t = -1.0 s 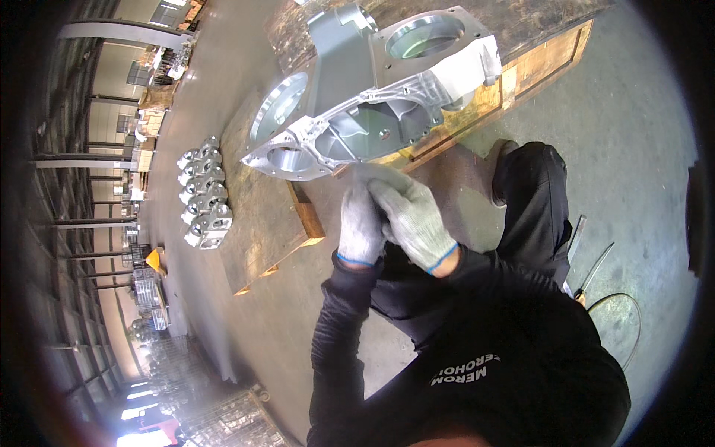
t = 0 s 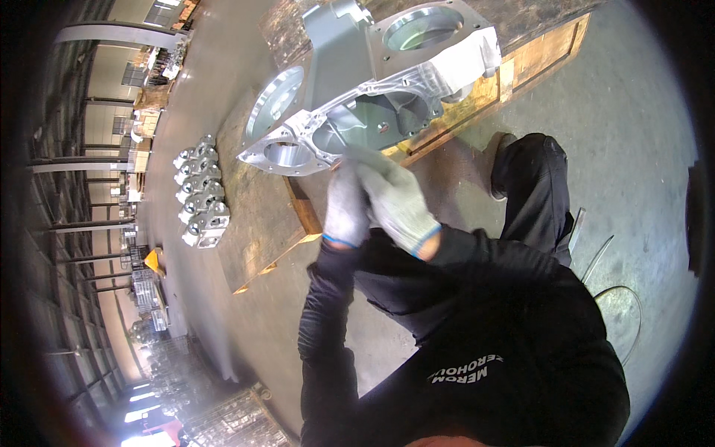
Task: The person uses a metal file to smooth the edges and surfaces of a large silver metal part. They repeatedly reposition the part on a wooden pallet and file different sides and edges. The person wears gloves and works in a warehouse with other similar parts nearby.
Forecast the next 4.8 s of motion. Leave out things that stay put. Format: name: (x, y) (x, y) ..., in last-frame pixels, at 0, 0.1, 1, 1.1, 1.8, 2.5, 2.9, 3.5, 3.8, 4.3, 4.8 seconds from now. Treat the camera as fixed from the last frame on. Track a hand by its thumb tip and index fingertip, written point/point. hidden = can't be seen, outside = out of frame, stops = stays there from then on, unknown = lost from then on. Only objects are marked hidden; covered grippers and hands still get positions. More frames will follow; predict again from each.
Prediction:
metal hand file: (343, 143) (352, 152) (342, 138) (353, 151) (352, 152) (348, 149) (355, 151) (353, 142) (358, 151) (369, 138) (384, 144)
left hand: (368, 178)/(365, 163) (372, 182)/(373, 169) (365, 162)/(374, 164) (373, 170)/(379, 167) (373, 181)/(370, 156) (356, 157)/(370, 155) (367, 159)/(383, 160) (304, 132)/(273, 128) (293, 129)/(280, 118) (305, 133)/(289, 129) (304, 130)/(290, 128)
right hand: (364, 171)/(351, 161) (371, 173)/(357, 167) (366, 165)/(355, 158) (373, 170)/(363, 163) (370, 177)/(361, 159) (372, 174)/(360, 165) (378, 170)/(365, 160) (383, 161)/(375, 148) (387, 169)/(373, 152) (406, 145)/(396, 136) (424, 160)/(404, 145)

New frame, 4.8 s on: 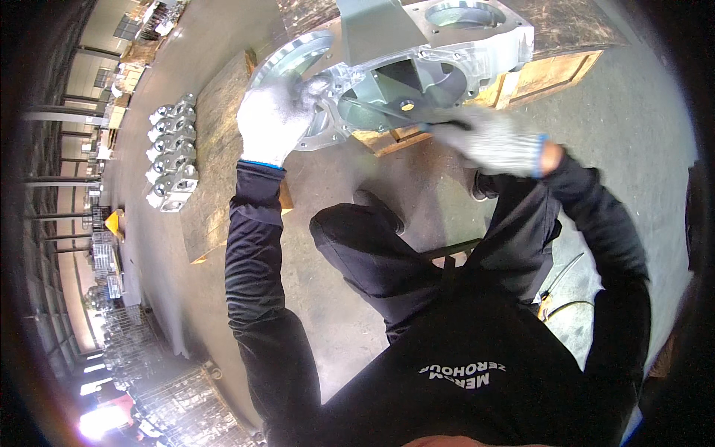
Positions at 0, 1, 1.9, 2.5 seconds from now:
metal hand file: (397, 116) (374, 132) (352, 107) (376, 128)
left hand: (315, 86)/(298, 83) (307, 88)/(295, 81) (299, 84)/(286, 80) (335, 128)/(323, 118)
right hand: (436, 139)/(415, 122) (379, 154)/(369, 138) (362, 136)/(363, 149) (371, 162)/(362, 126)

